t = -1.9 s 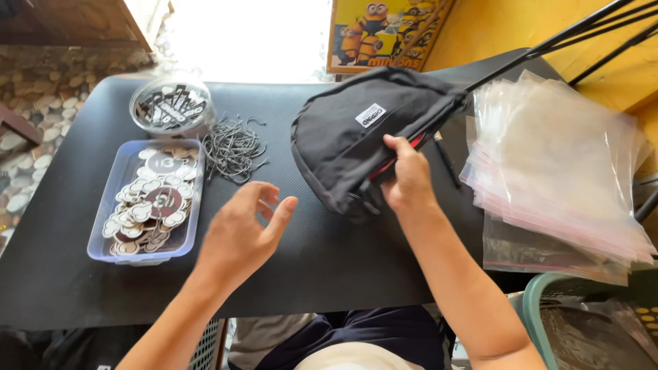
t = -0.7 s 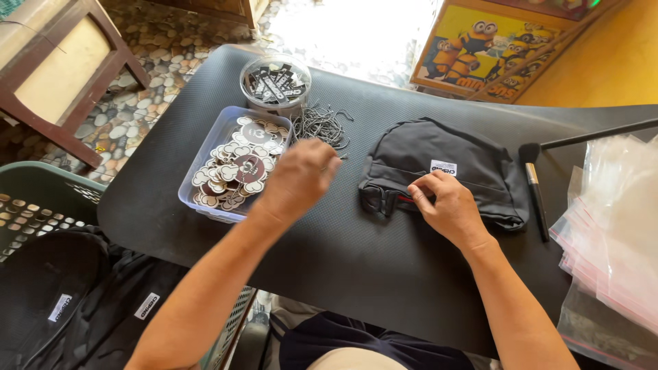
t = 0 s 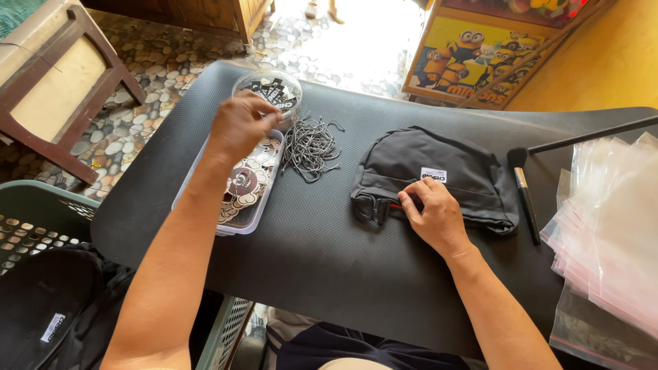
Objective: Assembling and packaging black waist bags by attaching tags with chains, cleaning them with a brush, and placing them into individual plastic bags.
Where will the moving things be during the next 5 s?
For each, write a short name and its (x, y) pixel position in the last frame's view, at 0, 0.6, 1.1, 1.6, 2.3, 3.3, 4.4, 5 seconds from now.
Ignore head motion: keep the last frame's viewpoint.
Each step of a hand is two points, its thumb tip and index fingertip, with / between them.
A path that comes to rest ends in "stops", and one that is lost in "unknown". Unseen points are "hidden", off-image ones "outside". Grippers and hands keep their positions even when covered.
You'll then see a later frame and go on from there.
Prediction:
brown and white cartoon tag: hidden hidden hidden hidden (230, 176) (337, 140) (408, 160) (412, 159)
metal ball chain: (286, 121) (365, 136) (452, 153) (478, 178) (473, 179) (470, 184) (451, 189) (450, 189)
left hand: (281, 119)/(280, 116) (371, 132)/(359, 107) (427, 176)/(423, 149) (228, 158)/(210, 151) (231, 164)/(213, 163) (317, 124)/(308, 128) (401, 148)/(392, 162) (406, 147)/(399, 163)
right hand: (402, 194)/(405, 197) (410, 174)/(413, 152) (456, 154)/(457, 153) (440, 164)/(442, 165) (436, 167)/(438, 167) (435, 168)/(439, 165) (414, 171)/(416, 169) (413, 171)/(414, 170)

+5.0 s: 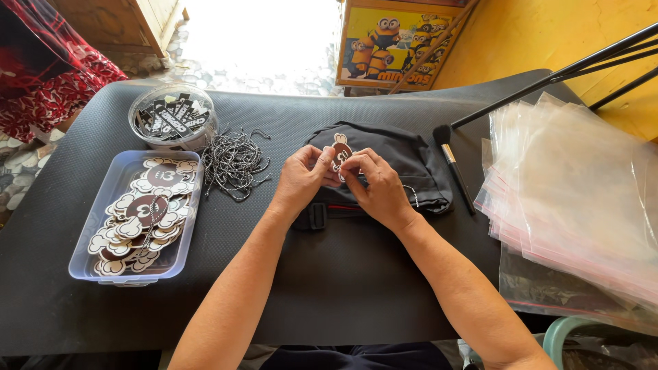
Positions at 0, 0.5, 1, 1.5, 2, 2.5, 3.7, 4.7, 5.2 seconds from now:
brown and white cartoon tag: (340, 157) (343, 156) (344, 156) (346, 159) (346, 161) (347, 162) (348, 162) (343, 170) (342, 177)
metal ball chain: (382, 181) (382, 180) (381, 180) (380, 181) (378, 181) (377, 180) (345, 173) (336, 178) (321, 193)
left hand: (331, 147)/(330, 163) (334, 154)/(337, 162) (335, 153)/(338, 162) (337, 154)/(338, 162) (338, 155)/(339, 162) (339, 157)/(339, 163) (342, 173)/(342, 167) (336, 178)/(333, 179) (306, 196)/(300, 198)
right hand: (343, 170)/(344, 168) (345, 171)/(345, 170) (346, 171)/(342, 167) (347, 173)/(342, 166) (347, 173)/(340, 166) (351, 171)/(346, 163) (348, 173)/(344, 167) (348, 182)/(341, 169) (345, 199)/(340, 181)

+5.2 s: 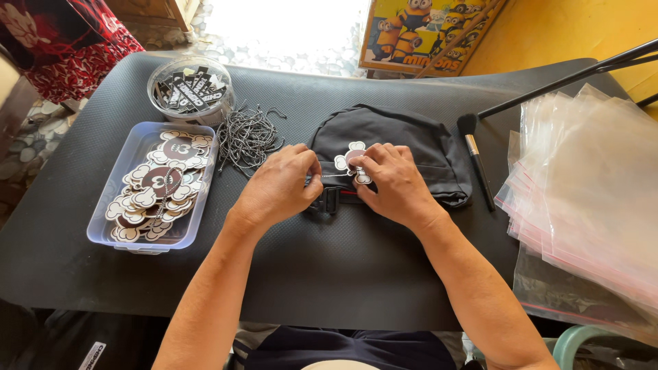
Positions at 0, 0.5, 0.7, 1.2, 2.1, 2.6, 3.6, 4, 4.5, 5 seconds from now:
metal ball chain: (333, 176) (334, 182) (336, 184) (326, 187) (317, 180) (317, 173) (316, 175) (315, 177) stops
left hand: (318, 178)/(311, 180) (326, 191)/(329, 178) (322, 201)/(324, 195) (312, 194)/(315, 190) (308, 179)/(306, 182) (307, 170)/(307, 173) (307, 172)/(309, 172) (309, 173)/(310, 172) (310, 173)/(310, 171) (308, 174)/(305, 160)
right hand: (357, 184)/(353, 165) (345, 176)/(343, 180) (344, 180)/(338, 178) (336, 186)/(336, 184) (323, 184)/(323, 180) (329, 175)/(318, 171) (322, 175)/(322, 175) (318, 179)/(318, 179) (317, 188)/(313, 180) (312, 188)/(311, 181)

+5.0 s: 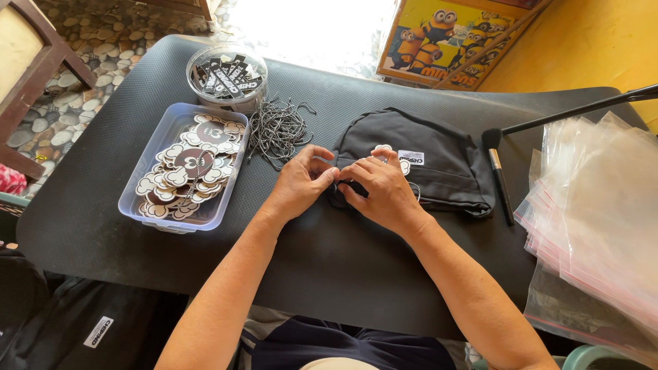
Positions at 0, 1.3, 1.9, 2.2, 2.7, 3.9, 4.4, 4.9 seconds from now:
brown and white cartoon tag: (386, 162) (370, 165) (368, 174) stops
metal ball chain: (339, 179) (355, 176) (366, 158) (372, 155) (374, 148) (378, 151) stops
left hand: (336, 172)/(334, 158) (348, 172)/(346, 169) (366, 163)/(363, 162) (366, 157)/(364, 157) (373, 150)/(372, 150) (376, 156)/(372, 156) (376, 164)/(373, 163) (373, 159)/(372, 160)
right hand: (340, 185)/(340, 179) (370, 177)/(376, 175) (374, 158)/(373, 153) (382, 154)/(382, 145) (382, 152)/(384, 144) (385, 153)/(392, 122) (384, 158)/(378, 150) (388, 155)/(382, 143)

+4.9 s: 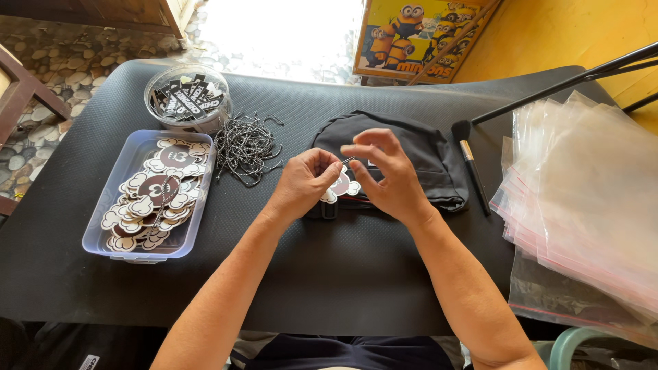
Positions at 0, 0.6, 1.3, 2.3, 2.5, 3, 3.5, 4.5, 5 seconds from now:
metal ball chain: (345, 161) (343, 163) (331, 165) (323, 165) (325, 166) (330, 169) (326, 164) stops
left hand: (341, 165)/(341, 166) (341, 168)/(339, 164) (329, 166)/(326, 163) (329, 171)/(324, 170) (330, 172)/(325, 171) (331, 175)/(327, 175) (328, 175)/(323, 174) (330, 174)/(329, 167) (329, 172)/(328, 166)
right hand: (353, 161)/(344, 149) (351, 159)/(346, 157) (348, 174)/(340, 168) (335, 178)/(320, 163) (335, 176)/(326, 163) (335, 171)/(339, 167) (329, 172)/(330, 168) (332, 166)/(330, 165) (332, 166)/(332, 165)

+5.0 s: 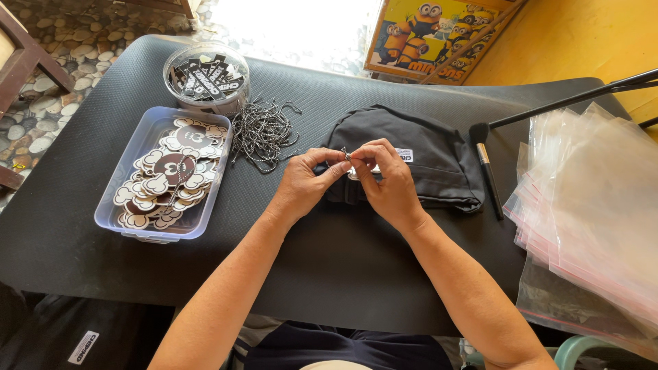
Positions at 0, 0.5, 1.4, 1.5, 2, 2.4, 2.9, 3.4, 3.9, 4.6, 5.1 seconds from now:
brown and white cartoon tag: (355, 171) (355, 171) (353, 174) (353, 175) (351, 175) (348, 173) (345, 177) stops
right hand: (353, 158)/(353, 158) (352, 162)/(350, 159) (357, 163)/(357, 163) (358, 162)/(358, 162) (360, 163)/(358, 164) (361, 161)/(359, 162) (360, 162)/(359, 163) (362, 161)/(360, 161) (364, 161)/(362, 163) (360, 163)/(362, 161) (341, 198)/(348, 175)

